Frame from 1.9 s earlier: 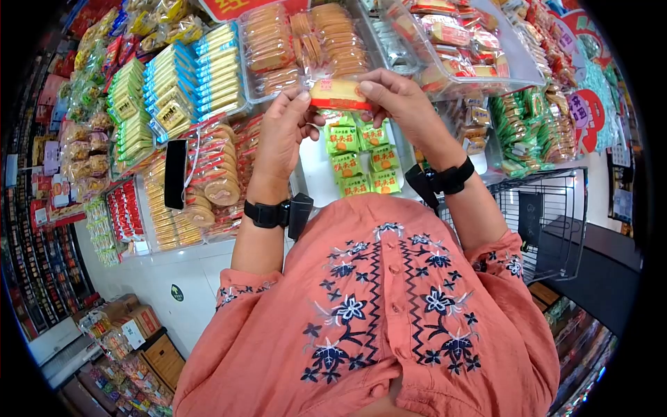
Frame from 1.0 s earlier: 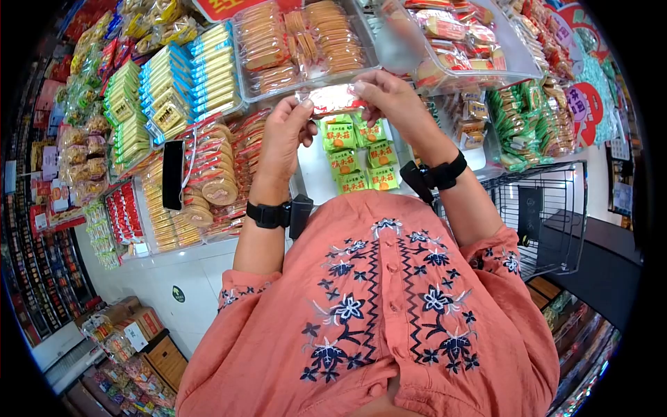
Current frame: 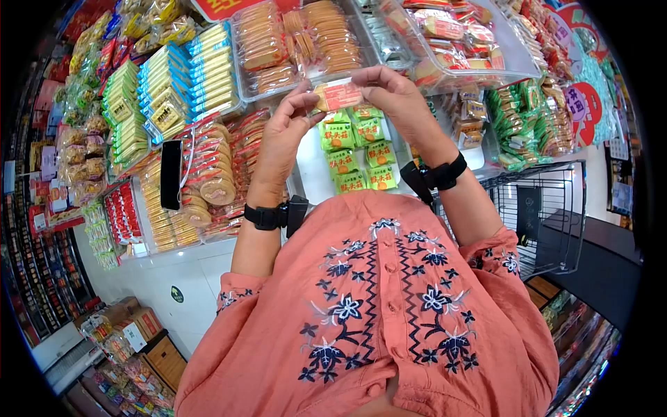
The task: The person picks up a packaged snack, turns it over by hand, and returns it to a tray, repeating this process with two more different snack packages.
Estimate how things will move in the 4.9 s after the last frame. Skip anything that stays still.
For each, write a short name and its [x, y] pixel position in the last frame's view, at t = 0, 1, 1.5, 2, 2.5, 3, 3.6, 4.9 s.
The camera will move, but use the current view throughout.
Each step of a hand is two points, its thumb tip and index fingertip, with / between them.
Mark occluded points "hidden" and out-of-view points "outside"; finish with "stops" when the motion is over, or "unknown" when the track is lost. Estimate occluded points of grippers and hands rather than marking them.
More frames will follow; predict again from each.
red and yellow biscuit packet: [339, 95] [338, 129] stops
red and yellow biscuit packet: hidden hidden hidden hidden [465, 25] [415, 50] [379, 59] [356, 75]
left hand: [310, 116]/[316, 98] [324, 127]/[317, 127] [311, 113]/[301, 108] [317, 109]/[316, 102] [322, 111]/[322, 106] [337, 55]/[361, 65] [329, 71]/[335, 66] [317, 83]/[321, 77]
right hand: [366, 91]/[355, 79] [356, 132]/[353, 133] [389, 106]/[380, 114] [454, 55]/[459, 52] [486, 18]/[487, 26] [456, 40]/[450, 49] [419, 50]/[411, 51] [399, 72]/[390, 64]

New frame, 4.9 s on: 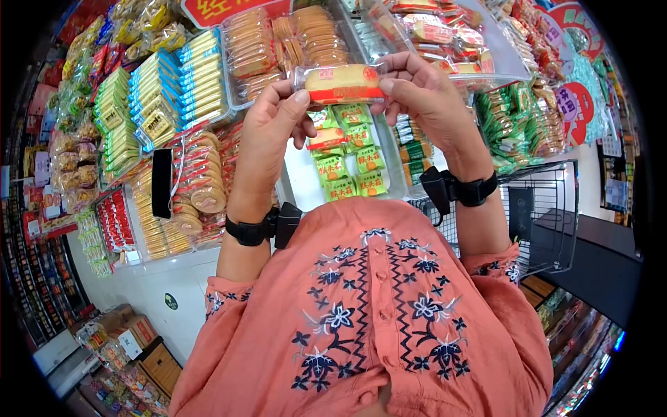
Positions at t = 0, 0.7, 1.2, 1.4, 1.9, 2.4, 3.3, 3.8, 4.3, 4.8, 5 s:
red and yellow biscuit packet: [341, 84] [335, 96] [326, 109] [328, 130] [327, 137] stops
red and yellow biscuit packet: hidden hidden hidden hidden hidden hidden [436, 61] [424, 43] [342, 90] [328, 92] [331, 94]
left hand: [303, 92]/[308, 86] [293, 114]/[291, 102] [295, 115]/[297, 111] [306, 134]/[302, 128] [310, 142]/[298, 131] [298, 134]/[286, 122] [306, 128]/[300, 116] [310, 100]/[319, 96] [299, 99]/[309, 96] [295, 108]/[296, 100] [294, 115]/[294, 109]
right hand: [385, 80]/[377, 71] [384, 102]/[380, 95] [356, 103]/[357, 102] [348, 121]/[351, 119] [343, 131]/[346, 130] [354, 130]/[353, 133] [450, 54]/[454, 56] [471, 35]/[463, 41] [379, 68]/[374, 73] [362, 93]/[360, 82] [365, 97]/[363, 83]

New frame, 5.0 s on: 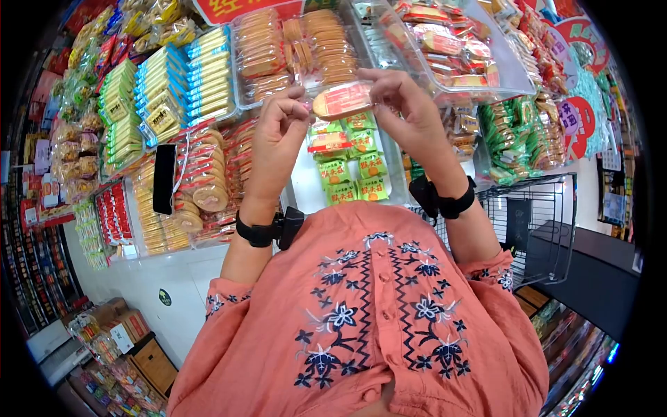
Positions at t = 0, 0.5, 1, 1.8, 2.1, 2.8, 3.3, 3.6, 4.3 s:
red and yellow biscuit packet: [342, 100] [338, 107] [333, 140] [332, 139] [331, 138] [265, 73] stops
left hand: [303, 118]/[304, 113] [306, 114]/[305, 106] [314, 134]/[307, 132] [322, 140]/[306, 133] [320, 145]/[305, 127] [255, 91]/[242, 69] [246, 91]/[231, 67] [249, 84]/[241, 63] [252, 90]/[238, 65]
right hand: [375, 105]/[374, 91] [370, 112]/[367, 100] [345, 134]/[350, 138] [344, 137]/[347, 136] [346, 143]/[346, 134] [285, 80]/[283, 59] [275, 79]/[277, 57] [275, 79]/[278, 56] [278, 82]/[278, 49]

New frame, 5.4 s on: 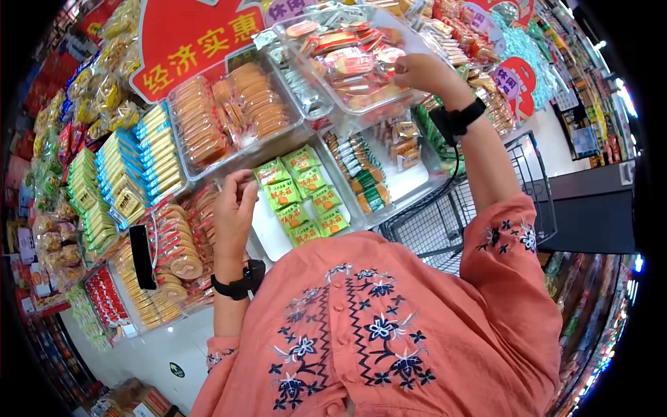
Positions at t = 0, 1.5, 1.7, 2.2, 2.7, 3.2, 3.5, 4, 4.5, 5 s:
red and yellow biscuit packet: hidden [326, 85] [270, 149] [257, 183] [273, 176] [282, 167] [302, 161] [289, 165] [272, 171] [282, 187]
left hand: [255, 183]/[252, 175] [259, 181]/[266, 165] [255, 176]/[270, 156] [245, 193]/[260, 179] [247, 192]/[255, 186] [263, 178]/[262, 173] [306, 173]/[294, 160] [260, 167]/[263, 167] [248, 174]/[250, 175] [269, 191]/[265, 194]
right hand: [395, 78]/[400, 71] [353, 84]/[366, 78] [288, 168]/[300, 152] [301, 166]/[296, 152] [296, 151]/[287, 148] [302, 155]/[296, 145] [304, 128]/[278, 149] [304, 125]/[270, 160] [284, 157]/[282, 164] [295, 178]/[295, 180]

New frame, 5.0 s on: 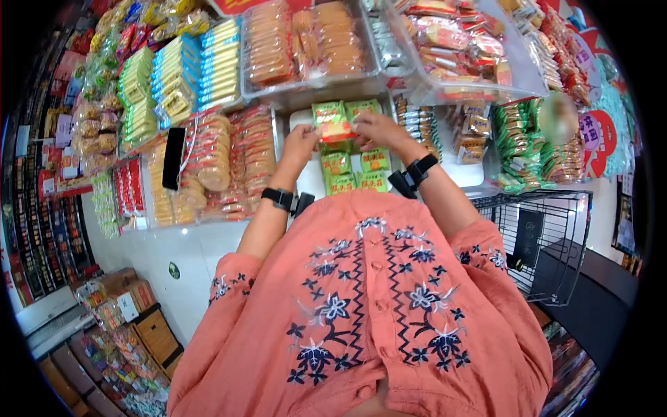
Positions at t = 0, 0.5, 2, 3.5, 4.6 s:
red and yellow biscuit packet: hidden hidden outside [317, 137] [299, 141]
left hand: [321, 130]/[316, 132] [315, 133]/[304, 128] [309, 110]/[306, 101] [285, 138]/[300, 132] [271, 137]/[285, 131]
right hand: [352, 126]/[352, 128] [363, 138]/[356, 139] [457, 4]/outside [349, 133]/[349, 135] [323, 140]/[324, 142]

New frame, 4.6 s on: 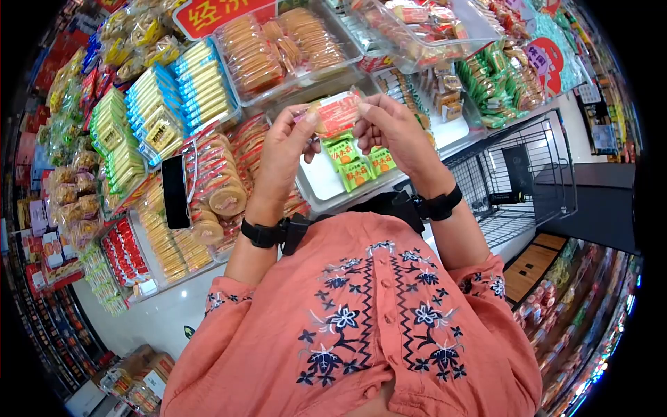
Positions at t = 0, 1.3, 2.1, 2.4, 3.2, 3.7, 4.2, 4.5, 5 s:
red and yellow biscuit packet: [338, 115] [331, 104] [317, 93] [312, 106] [312, 114] [318, 112] [327, 113] [333, 123] [332, 126]
left hand: [311, 115]/[317, 111] [306, 104]/[310, 99] [289, 95]/[300, 91] [288, 96]/[299, 89] [286, 100]/[300, 96] [294, 104]/[303, 101] [300, 110]/[309, 106] [308, 118]/[315, 114] [307, 121]/[314, 119]
right hand: [364, 105]/[359, 111] [357, 96]/[352, 101] [346, 100]/[341, 88] [341, 116]/[331, 104] [336, 120]/[334, 112] [346, 112]/[340, 107] [353, 109]/[347, 106] [358, 121]/[351, 117] [356, 125]/[351, 121]

